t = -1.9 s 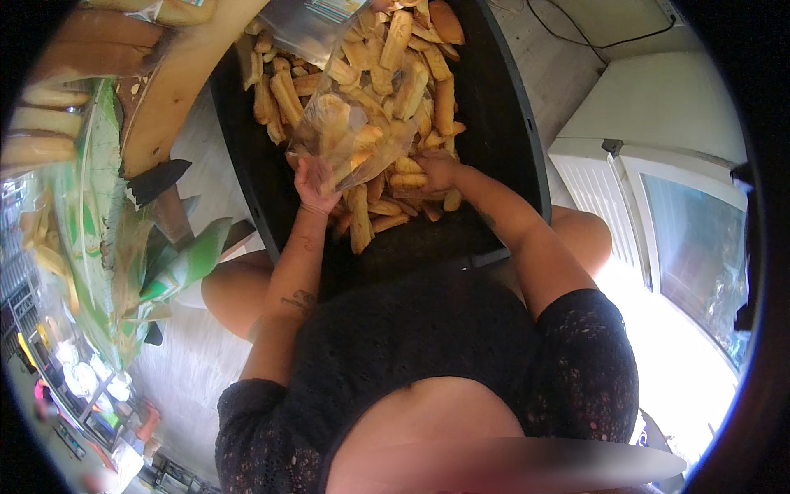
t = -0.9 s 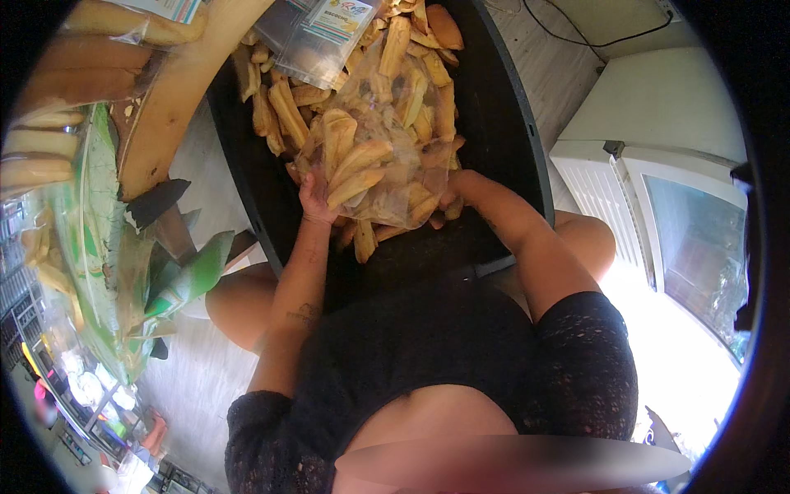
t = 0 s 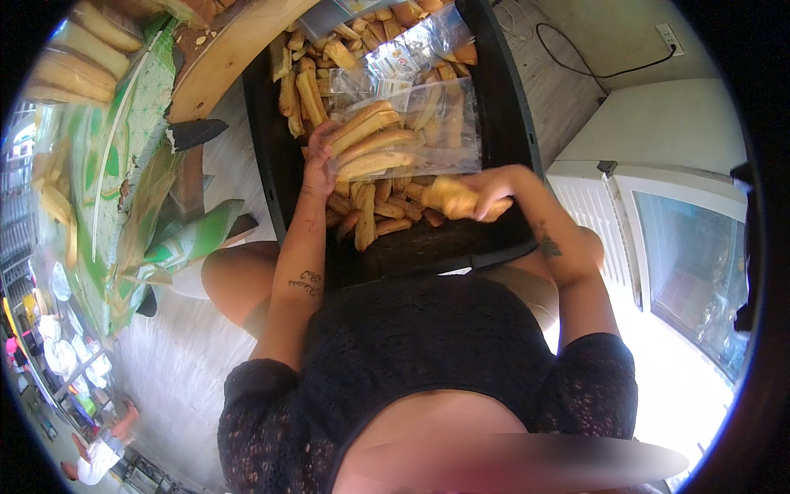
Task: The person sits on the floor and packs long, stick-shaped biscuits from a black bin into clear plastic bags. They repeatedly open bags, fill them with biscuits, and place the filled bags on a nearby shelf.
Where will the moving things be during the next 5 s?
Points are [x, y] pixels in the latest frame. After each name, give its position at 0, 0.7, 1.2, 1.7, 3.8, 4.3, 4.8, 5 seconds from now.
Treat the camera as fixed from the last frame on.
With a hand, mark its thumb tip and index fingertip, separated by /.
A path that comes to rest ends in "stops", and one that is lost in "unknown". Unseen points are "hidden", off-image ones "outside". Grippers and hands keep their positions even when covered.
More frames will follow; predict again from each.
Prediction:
clear plastic bag of biscuits: [389, 136] [383, 142] [417, 153] [413, 152] [369, 154] [358, 149] [367, 151] [369, 150]
handful of stick biscuits: [463, 200] [469, 120] [430, 159] [414, 159] hidden hidden hidden hidden
left hand: [328, 147]/[331, 124] [308, 144]/[326, 125] [333, 139]/[366, 113] [337, 147]/[365, 118] [300, 156]/[334, 140] [296, 156]/[332, 140] [302, 156]/[338, 140] [303, 156]/[341, 140]
right hand: [484, 223]/[448, 198] [494, 134]/[460, 88] [444, 194]/[408, 124] [442, 161]/[425, 133] [424, 203]/[419, 175] [436, 223]/[421, 204] [443, 186]/[437, 160] [439, 207]/[436, 170]

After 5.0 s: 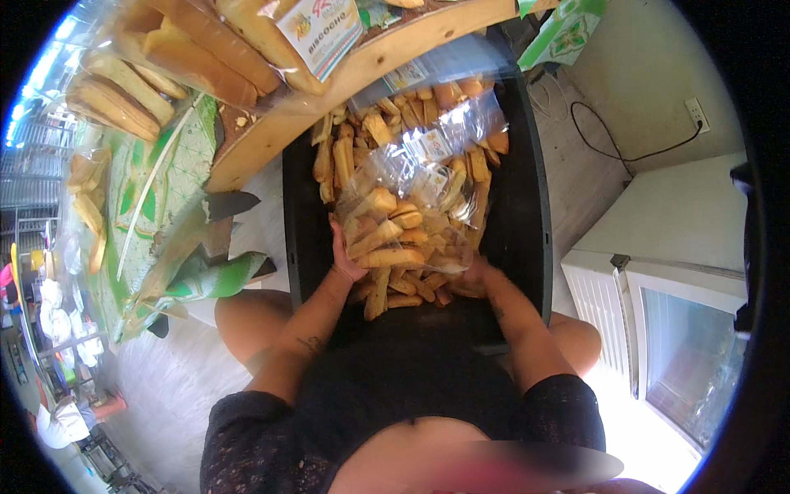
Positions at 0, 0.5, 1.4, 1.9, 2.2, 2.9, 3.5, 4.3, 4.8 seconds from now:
clear plastic bag of biscuits: [393, 226] [405, 228] [405, 231] [408, 234] [403, 234] [402, 226] [402, 219] [389, 210] [405, 216]
handful of stick biscuits: hidden hidden [444, 307] [440, 303] [444, 301] [444, 304] [442, 312] [480, 241] [491, 226]
right hand: [452, 285]/[455, 248] [444, 284]/[462, 249] [442, 318]/[417, 288] [436, 314]/[413, 283] [431, 311]/[406, 275] [437, 318]/[414, 283] [435, 324]/[419, 289] [502, 266]/[475, 233] [521, 236]/[485, 195]

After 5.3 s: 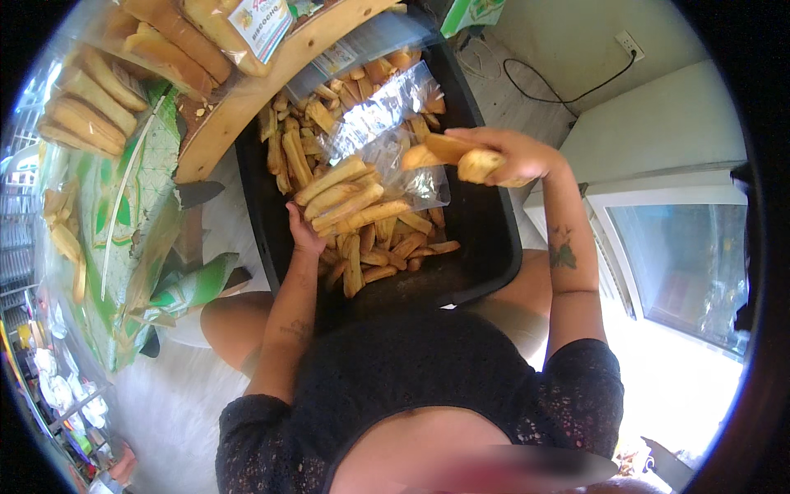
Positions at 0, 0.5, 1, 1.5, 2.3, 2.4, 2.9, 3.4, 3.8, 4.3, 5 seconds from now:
clear plastic bag of biscuits: [355, 194] [335, 186] [339, 195] [338, 193] [337, 190] [336, 187] [338, 196] [332, 194] [333, 197] [337, 197] [342, 190]
handful of stick biscuits: [463, 161] [425, 256] [417, 252] [417, 252] hidden hidden hidden hidden hidden hidden hidden
right hand: [489, 179]/[450, 129] [424, 251]/[411, 228] [372, 193]/[370, 175] [413, 238]/[407, 226] [410, 238]/[394, 219] [410, 237]/[395, 222] [413, 239]/[399, 227] [412, 248]/[398, 231] [395, 250]/[382, 228] [373, 229]/[369, 207] [445, 278]/[412, 261]

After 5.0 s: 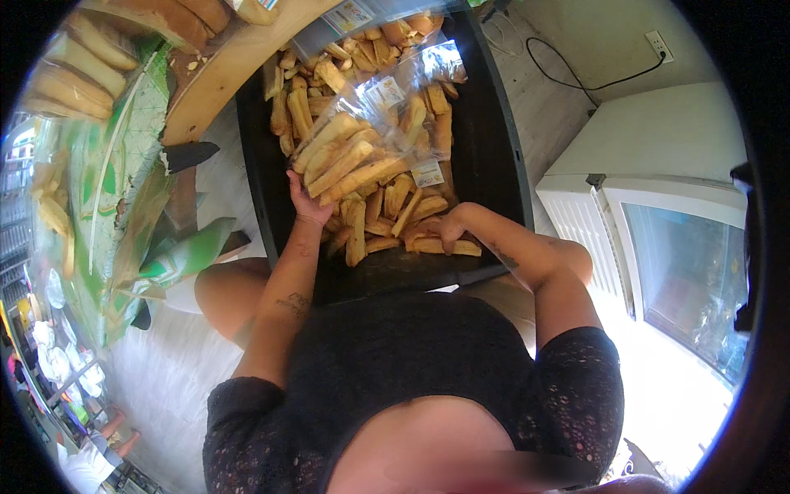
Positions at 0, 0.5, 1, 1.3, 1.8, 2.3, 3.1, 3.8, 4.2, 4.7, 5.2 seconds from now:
clear plastic bag of biscuits: [349, 154] [360, 154] [364, 152] [371, 153] [388, 152] [391, 159] [386, 137] [388, 144] [388, 144] [396, 146] [387, 140]
handful of long stick biscuits: [441, 242] [464, 128] [406, 136] [415, 141] [421, 154] [408, 167] [432, 124] [384, 137] [418, 140] [431, 135] [422, 151]
left hand: [286, 169]/[315, 153] [290, 163]/[316, 148] [292, 161]/[323, 143] [298, 158]/[330, 142] [310, 150]/[349, 144] [329, 143]/[349, 138] [315, 139]/[333, 128] [327, 143]/[337, 128] [319, 142]/[339, 137] [318, 136]/[334, 133] [300, 138]/[321, 126]
right hand: [451, 254]/[418, 233] [483, 153]/[467, 109] [447, 145]/[423, 112] [440, 142]/[421, 110] [442, 159]/[422, 135] [422, 184]/[404, 144] [459, 133]/[459, 109] [416, 140]/[423, 134] [459, 150]/[456, 132] [469, 143]/[457, 128] [478, 156]/[455, 128]

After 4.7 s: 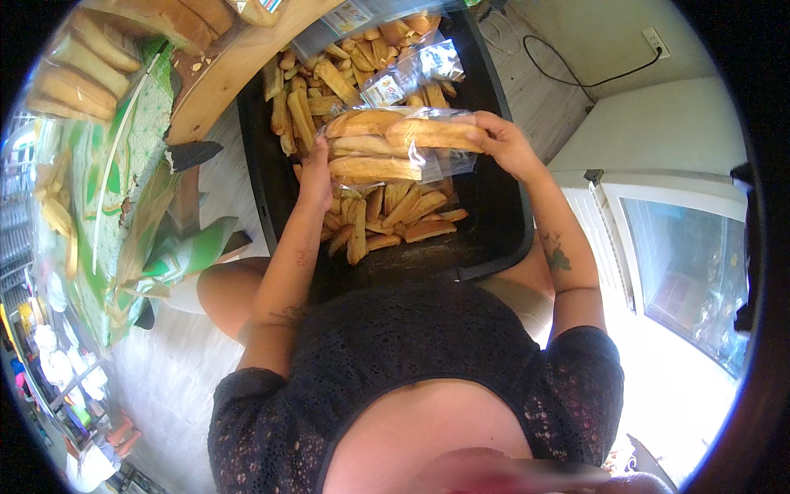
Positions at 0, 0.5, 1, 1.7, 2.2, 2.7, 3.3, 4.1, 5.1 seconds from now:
clear plastic bag of biscuits: [395, 144] [386, 139] [396, 128] [404, 168] [399, 149] [396, 147] [388, 148] [399, 150] [401, 173]
handful of long stick biscuits: [430, 133] [422, 149] [387, 141] hidden hidden hidden hidden hidden hidden
left hand: [319, 135]/[334, 133] [301, 138]/[321, 125] [302, 150]/[322, 105] [331, 130]/[374, 147] [344, 149]/[365, 143] [321, 139]/[349, 127] [297, 146]/[334, 127] [315, 148]/[356, 133] [337, 163]/[366, 163]
right hand: [467, 140]/[455, 126] [476, 153]/[453, 126] [450, 158]/[452, 118] [430, 184]/[420, 161] [437, 169]/[420, 129] [434, 158]/[423, 132] [475, 138]/[458, 135] [438, 146]/[429, 116] [425, 161]/[430, 153]

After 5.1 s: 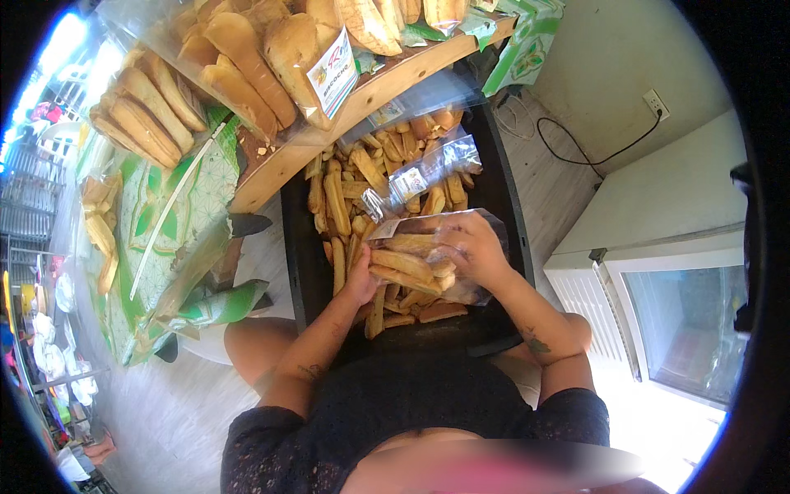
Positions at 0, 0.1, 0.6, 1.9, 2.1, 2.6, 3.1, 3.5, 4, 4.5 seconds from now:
clear plastic bag of biscuits: [420, 257] [419, 259] [422, 255] [377, 244] [317, 225] [176, 133] [156, 126] stops
empty clear plastic bag with label: hidden hidden hidden hidden hidden hidden hidden [442, 253] [433, 207] [385, 241]
left hand: [364, 241]/[389, 243] [365, 243]/[392, 246] [383, 256]/[410, 263] [267, 323]/[217, 244] [186, 255]/[156, 226] [137, 295]/[130, 274] [363, 249]/[349, 231] [378, 199]/[367, 171] [401, 262]/[394, 251] [367, 261]/[367, 262]
right hand: [441, 248]/[446, 242] [445, 254]/[439, 244] [458, 258]/[451, 252] [373, 334]/[374, 265] [323, 319]/[356, 219] [184, 208]/[205, 123] [351, 232]/[339, 196] [442, 240]/[460, 212] [444, 199]/[444, 191] [446, 217]/[478, 194]

